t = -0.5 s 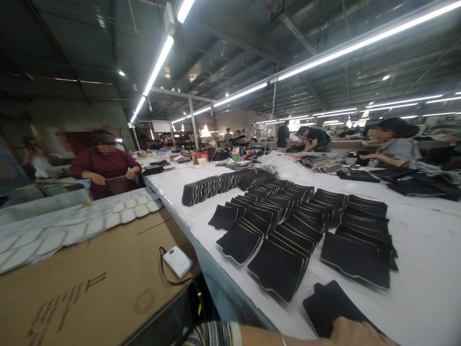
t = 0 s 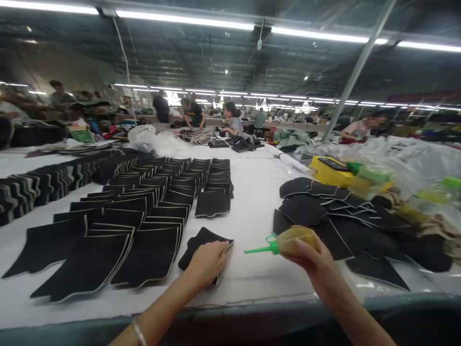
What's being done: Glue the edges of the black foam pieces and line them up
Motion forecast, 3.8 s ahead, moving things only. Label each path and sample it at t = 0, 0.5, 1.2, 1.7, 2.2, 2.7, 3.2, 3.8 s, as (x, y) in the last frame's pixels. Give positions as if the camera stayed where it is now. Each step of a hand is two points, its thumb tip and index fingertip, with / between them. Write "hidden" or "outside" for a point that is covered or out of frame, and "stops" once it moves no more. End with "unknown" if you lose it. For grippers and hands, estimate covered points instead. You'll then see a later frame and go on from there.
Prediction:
glue bottle with green nozzle: (294, 242) (266, 237) (260, 234) (263, 235) (261, 243) (258, 254) (261, 249) (262, 253)
right hand: (296, 238)/(294, 228) (258, 242)/(268, 222) (250, 239)/(259, 220) (254, 240)/(262, 222) (255, 244)/(261, 226) (253, 253)/(258, 233) (255, 255)/(262, 235) (256, 256)/(262, 233)

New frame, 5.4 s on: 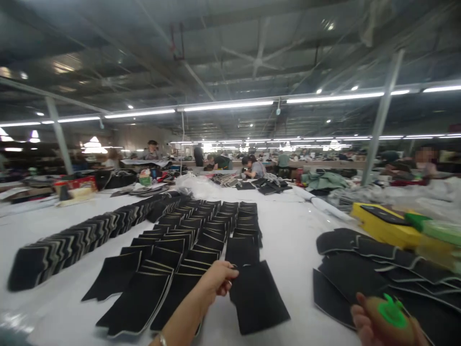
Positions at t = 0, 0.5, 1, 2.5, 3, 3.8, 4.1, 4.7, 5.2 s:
glue bottle with green nozzle: hidden hidden hidden hidden hidden outside (388, 344) (350, 336) (352, 338)
black foam piece: (258, 296) (246, 253) (243, 259) stops
black foam piece: (337, 301) (337, 301) (337, 301) (314, 305) (290, 293) (287, 278) (294, 277) (284, 275) (286, 275)
left hand: (244, 280)/(234, 278) (237, 263)/(235, 260) (237, 272)/(223, 268) outside outside/(319, 327) (292, 338)/(296, 332) (294, 318)/(302, 335) (294, 329)/(305, 330) (293, 330)/(305, 329)

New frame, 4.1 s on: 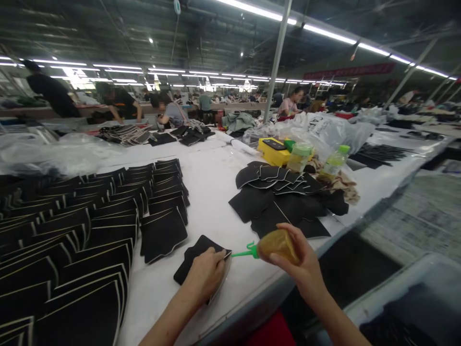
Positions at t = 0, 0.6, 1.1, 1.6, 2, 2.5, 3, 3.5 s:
glue bottle with green nozzle: (277, 247) (256, 258) (257, 255) (261, 250) (256, 267) (256, 272) (261, 262) (264, 261)
left hand: (220, 257)/(227, 262) (221, 264)/(229, 256) stops
right hand: (272, 253)/(279, 228) (247, 264)/(252, 236) (247, 258)/(256, 234) (251, 256)/(259, 235) (249, 272)/(255, 248) (249, 281)/(254, 251) (254, 269)/(259, 243) (257, 269)/(262, 243)

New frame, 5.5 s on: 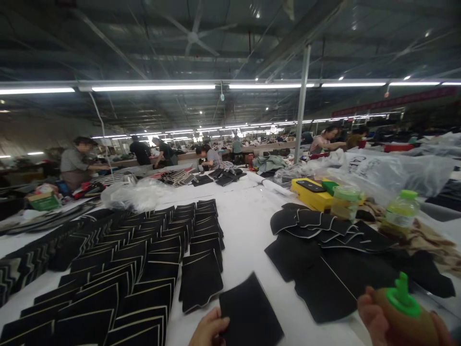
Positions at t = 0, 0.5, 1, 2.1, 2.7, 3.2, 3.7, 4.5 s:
glue bottle with green nozzle: hidden hidden outside outside outside (376, 345) (335, 323) (337, 312)
black foam piece: (250, 314) (202, 283) (201, 287) stops
black foam piece: (324, 292) (324, 292) (324, 292) (273, 324) (268, 316) (264, 313) stops
left hand: (232, 319)/(230, 317) (204, 306)/(197, 306) (275, 307)/(271, 299) (250, 313)/(247, 291) (287, 345)/(283, 323) (282, 318)/(291, 311) (279, 318)/(290, 308) (281, 323)/(286, 306)

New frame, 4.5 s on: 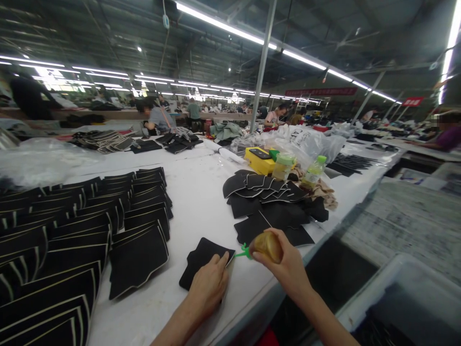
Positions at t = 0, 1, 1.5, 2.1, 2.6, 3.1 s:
glue bottle with green nozzle: (265, 248) (263, 260) (264, 264) (262, 272) (268, 250) (264, 266)
right hand: (255, 252)/(265, 233) (257, 262)/(260, 243) (257, 271)/(260, 250) (256, 276)/(259, 255) (260, 255)/(268, 237) (260, 266)/(261, 249)

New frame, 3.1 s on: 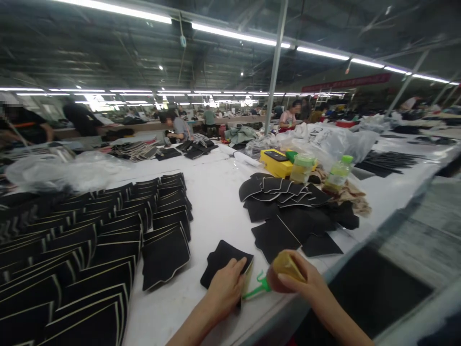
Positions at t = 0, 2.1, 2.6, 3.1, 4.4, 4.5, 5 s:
glue bottle with green nozzle: (284, 273) hidden hidden (379, 271) (388, 284) (380, 276) (371, 273)
black foam piece: (225, 267) (141, 280) (163, 259) stops
black foam piece: (275, 237) (275, 237) (275, 237) (275, 237) (239, 266) (239, 266) (235, 265)
left hand: (242, 273)/(247, 259) (173, 291)/(163, 295) (192, 271)/(194, 279) (338, 314)/(344, 312) (257, 289)/(251, 259) (256, 290)/(252, 257) (243, 282)/(245, 260)

